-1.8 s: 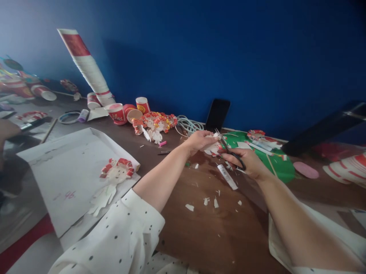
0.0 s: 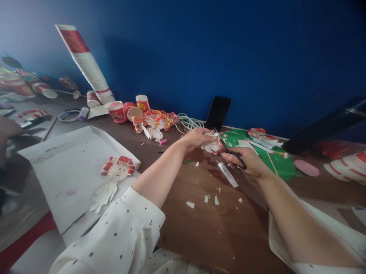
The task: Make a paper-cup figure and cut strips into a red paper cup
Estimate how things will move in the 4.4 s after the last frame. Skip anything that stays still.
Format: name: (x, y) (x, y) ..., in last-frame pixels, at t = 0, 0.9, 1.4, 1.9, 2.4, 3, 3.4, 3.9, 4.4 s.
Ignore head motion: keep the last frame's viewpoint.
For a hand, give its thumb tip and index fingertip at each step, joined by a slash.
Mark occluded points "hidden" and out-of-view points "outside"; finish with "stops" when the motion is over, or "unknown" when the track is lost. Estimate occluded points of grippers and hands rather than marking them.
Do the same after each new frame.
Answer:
white paper body cutout: (214, 135) (211, 136) (211, 136) (210, 137) (209, 137) (210, 138) (216, 128) stops
left hand: (220, 138)/(218, 138) (216, 140)/(214, 140) (214, 142)/(213, 142) (214, 146)/(213, 145) (214, 146)/(212, 146) (213, 144)/(212, 140) (223, 135)/(220, 136) stops
right hand: (222, 155)/(218, 152) (221, 158)/(218, 156) (222, 160)/(217, 156) (220, 163)/(215, 157) (221, 163)/(216, 158) (221, 156)/(218, 154) (222, 147)/(220, 148) (221, 150)/(217, 147) (221, 151)/(217, 148)

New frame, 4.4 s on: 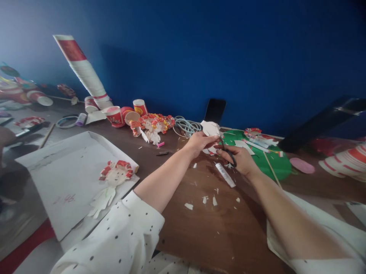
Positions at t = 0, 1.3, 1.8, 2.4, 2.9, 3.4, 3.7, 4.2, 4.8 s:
black-handled scissors: (224, 149) (224, 149) (225, 149) (224, 149) (225, 150) (225, 151) (224, 149) (239, 142) (237, 141)
white paper body cutout: (210, 129) (210, 130) (210, 131) (211, 131) (211, 131) (211, 131) (210, 131) (213, 134) (216, 145)
right hand: (217, 152)/(214, 149) (218, 154)/(215, 151) (218, 154)/(216, 151) (217, 154)/(215, 152) (218, 153)/(215, 152) (218, 154)/(216, 152) (218, 155)/(215, 149) (228, 142)/(229, 132) (227, 147)/(225, 137)

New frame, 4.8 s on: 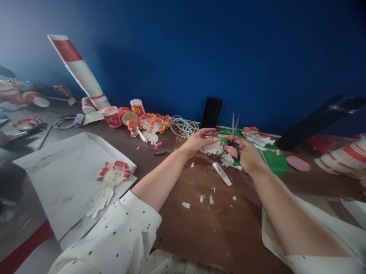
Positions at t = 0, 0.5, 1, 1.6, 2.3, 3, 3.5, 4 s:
black-handled scissors: (233, 141) (233, 141) (234, 141) (219, 148) stops
white paper body cutout: (213, 145) (215, 153) (215, 152) (210, 145) stops
left hand: (219, 139)/(216, 131) (219, 152)/(214, 153) (220, 146)/(216, 147) (216, 134)/(212, 137) (219, 137)/(214, 139) stops
right hand: (223, 146)/(222, 137) (222, 147)/(221, 138) (224, 142)/(223, 137) (211, 155)/(210, 154) (211, 153)/(213, 156) (211, 152)/(215, 156) (211, 151)/(215, 156) (212, 152)/(213, 154)

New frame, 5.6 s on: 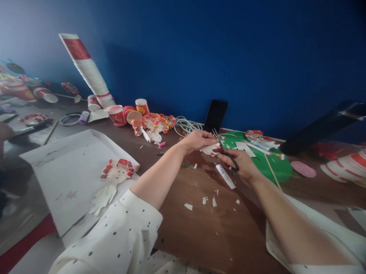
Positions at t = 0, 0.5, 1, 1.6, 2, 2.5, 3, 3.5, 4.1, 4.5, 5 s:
black-handled scissors: (224, 151) (224, 152) (223, 152) (223, 151) (234, 146) (233, 146) (247, 142) (240, 143) (224, 148) stops
white paper body cutout: (210, 147) (210, 147) (210, 147) (210, 146) (212, 146) (216, 151) (221, 140) (218, 135) (211, 126) stops
left hand: (219, 141)/(216, 142) (217, 142)/(215, 143) (216, 142)/(214, 143) (216, 142)/(213, 139) (216, 143)/(214, 141) (219, 152)/(219, 149) (229, 149)/(223, 146) (223, 143)/(221, 142) (216, 133)/(211, 136) stops
right hand: (217, 155)/(213, 153) (217, 156)/(214, 156) (217, 157)/(213, 155) (218, 156)/(214, 154) (222, 149)/(221, 142) (221, 150)/(222, 141) (234, 143)/(236, 137) (228, 145)/(230, 138) (219, 151)/(214, 146) (218, 152)/(213, 150) (216, 153)/(213, 149)

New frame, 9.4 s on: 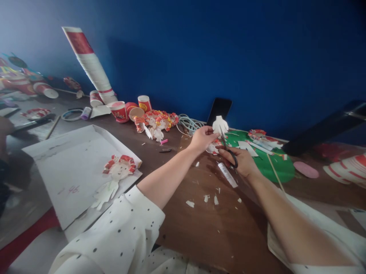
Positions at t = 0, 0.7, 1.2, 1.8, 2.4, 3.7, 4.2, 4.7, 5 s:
black-handled scissors: (225, 146) (225, 146) (225, 146) (226, 146) (226, 146) (225, 147) (223, 150) (235, 145) (243, 142)
white paper body cutout: (220, 126) (220, 126) (221, 127) (221, 126) (222, 126) (220, 123) (207, 117) (220, 126) (230, 135)
left hand: (219, 133)/(217, 132) (220, 134)/(217, 132) (220, 134)/(218, 133) (220, 134)/(218, 133) (221, 134)/(217, 134) (222, 131)/(217, 133) (210, 124)/(206, 126) (221, 137)/(216, 134) (229, 145)/(224, 142)

